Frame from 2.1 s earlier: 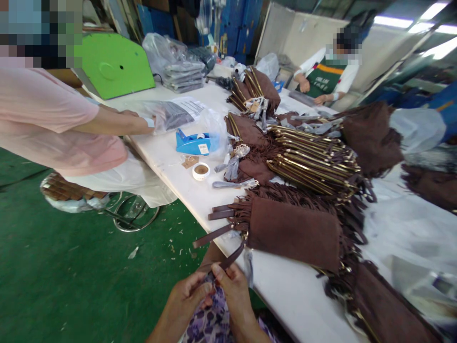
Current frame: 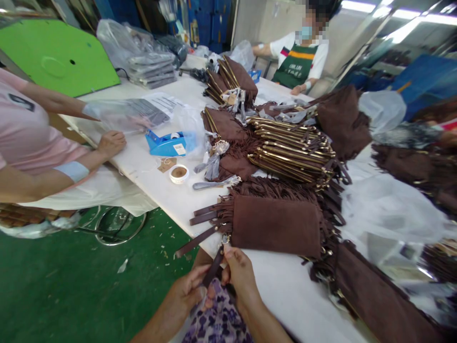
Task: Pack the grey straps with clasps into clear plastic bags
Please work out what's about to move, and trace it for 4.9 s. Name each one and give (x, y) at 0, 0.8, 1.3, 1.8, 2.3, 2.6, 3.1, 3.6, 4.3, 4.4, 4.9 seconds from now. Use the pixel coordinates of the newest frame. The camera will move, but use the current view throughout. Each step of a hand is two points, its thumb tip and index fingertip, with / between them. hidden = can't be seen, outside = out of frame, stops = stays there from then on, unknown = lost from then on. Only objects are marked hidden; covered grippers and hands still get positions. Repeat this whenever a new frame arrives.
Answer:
brown wrist strap with metal clasp: (211, 272) (204, 292) (204, 293) (203, 290) (207, 286) (211, 284) (203, 288) (203, 290) (200, 298) (200, 299) (204, 297)
narrow clear plastic bag: (199, 294) (199, 304) (199, 304) (197, 301) (202, 296) (206, 292) (199, 295) (199, 297) (197, 303) stops
left hand: (209, 287)/(215, 268) (219, 266)/(221, 263) (220, 265)/(221, 263) (221, 256)/(219, 261) (217, 254)/(219, 263) (221, 256)/(221, 268) (216, 271)/(214, 281) (219, 264)/(217, 276) (209, 271)/(209, 285) (210, 273)/(209, 285) (215, 269)/(215, 280)
right hand: (227, 245)/(224, 259) (224, 281)/(217, 277) (225, 277)/(218, 280) (224, 275)/(219, 267) (231, 263)/(227, 262) (235, 255)/(228, 254) (228, 270)/(220, 269) (227, 263)/(220, 262) (230, 263)/(222, 262) (231, 262)/(223, 262) (234, 272)/(219, 251)

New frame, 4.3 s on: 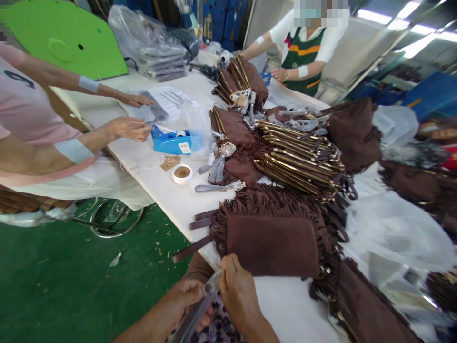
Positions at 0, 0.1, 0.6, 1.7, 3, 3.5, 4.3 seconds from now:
brown wrist strap with metal clasp: (196, 311) (196, 312) (200, 311) (202, 311) (196, 321) (193, 334) (193, 334)
narrow clear plastic bag: (193, 316) (192, 318) (196, 317) (199, 318) (189, 331) outside outside
left hand: (208, 283)/(206, 297) (208, 285)/(205, 297) (214, 281)/(212, 291) (219, 281)/(214, 290) (218, 281)/(221, 291) (211, 318)/(204, 319) (208, 322)/(204, 327)
right hand: (229, 274)/(221, 272) (230, 273)/(222, 273) (233, 285)/(219, 261) (233, 286)/(223, 272) (233, 282)/(222, 280) (221, 314)/(221, 323) (223, 321)/(217, 311)

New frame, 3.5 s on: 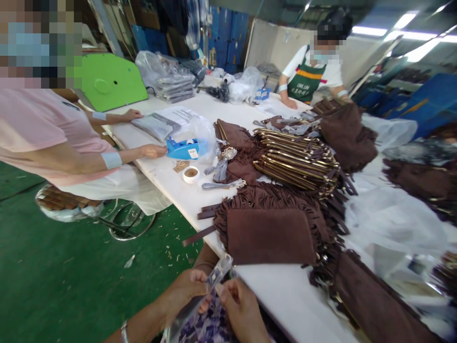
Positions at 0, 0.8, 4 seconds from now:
brown wrist strap with metal clasp: (200, 297) (200, 298) (216, 288)
narrow clear plastic bag: (193, 306) (192, 307) (212, 295)
left hand: (215, 285)/(210, 288) (213, 288)/(209, 293) (226, 276)/(222, 291)
right hand: (223, 283)/(224, 293) (226, 290)/(220, 284) (349, 283)/(341, 278)

